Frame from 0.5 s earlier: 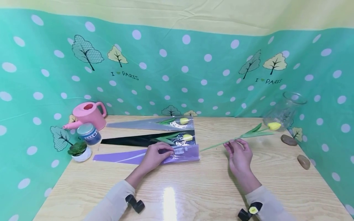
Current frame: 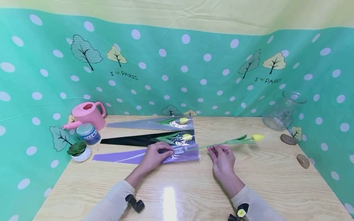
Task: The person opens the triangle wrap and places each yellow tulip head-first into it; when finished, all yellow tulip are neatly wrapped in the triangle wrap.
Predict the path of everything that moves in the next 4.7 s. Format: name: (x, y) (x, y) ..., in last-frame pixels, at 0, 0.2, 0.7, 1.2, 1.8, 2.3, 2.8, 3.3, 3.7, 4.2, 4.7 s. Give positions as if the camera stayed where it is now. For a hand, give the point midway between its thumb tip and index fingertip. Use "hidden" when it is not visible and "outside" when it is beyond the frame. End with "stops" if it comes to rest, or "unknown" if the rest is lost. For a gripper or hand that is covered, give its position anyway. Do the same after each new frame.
yellow tulip with green stem: (222, 144) (216, 145) (211, 153) (211, 152) (209, 152) (203, 149) (197, 148) (189, 148) (186, 151) stops
right hand: (215, 146) (210, 148) (210, 148) (233, 147) (230, 145) (224, 142) (216, 145) (208, 145) (206, 145) (222, 139) (217, 151)

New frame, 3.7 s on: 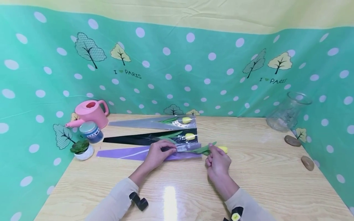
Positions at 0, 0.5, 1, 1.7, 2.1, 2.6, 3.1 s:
yellow tulip with green stem: (189, 150) (190, 150) (189, 150) (187, 150) (178, 151) (169, 151) (162, 152)
right hand: (210, 145) (225, 140) (220, 151) (217, 150) (209, 150) (201, 151) (194, 152)

